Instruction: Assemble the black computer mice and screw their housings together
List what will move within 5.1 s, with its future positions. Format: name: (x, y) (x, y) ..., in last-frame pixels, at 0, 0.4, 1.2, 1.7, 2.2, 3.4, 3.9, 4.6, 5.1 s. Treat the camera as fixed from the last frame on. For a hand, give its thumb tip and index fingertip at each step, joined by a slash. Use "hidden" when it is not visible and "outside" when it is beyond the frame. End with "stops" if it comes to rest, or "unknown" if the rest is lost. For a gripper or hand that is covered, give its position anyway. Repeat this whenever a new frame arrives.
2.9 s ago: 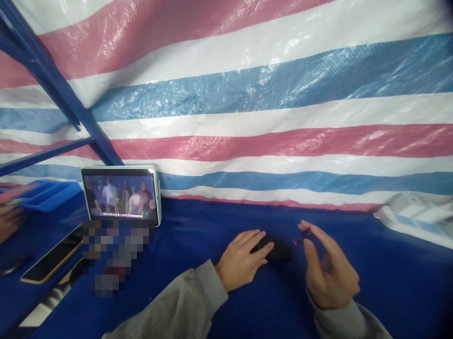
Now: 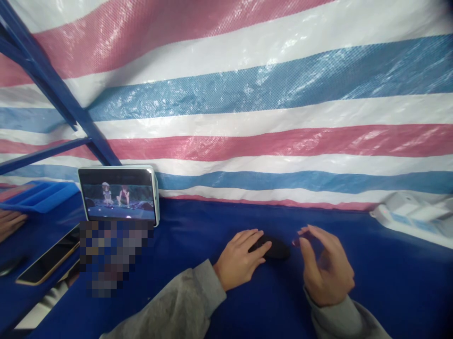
right hand: (302, 241)/(307, 230) (303, 241)/(307, 231) (304, 241)/(310, 230) (301, 241)/(308, 231) (302, 242)/(305, 229) (310, 243)/(307, 229) (303, 241)/(306, 228) (301, 240)/(308, 226) (301, 229)/(313, 212)

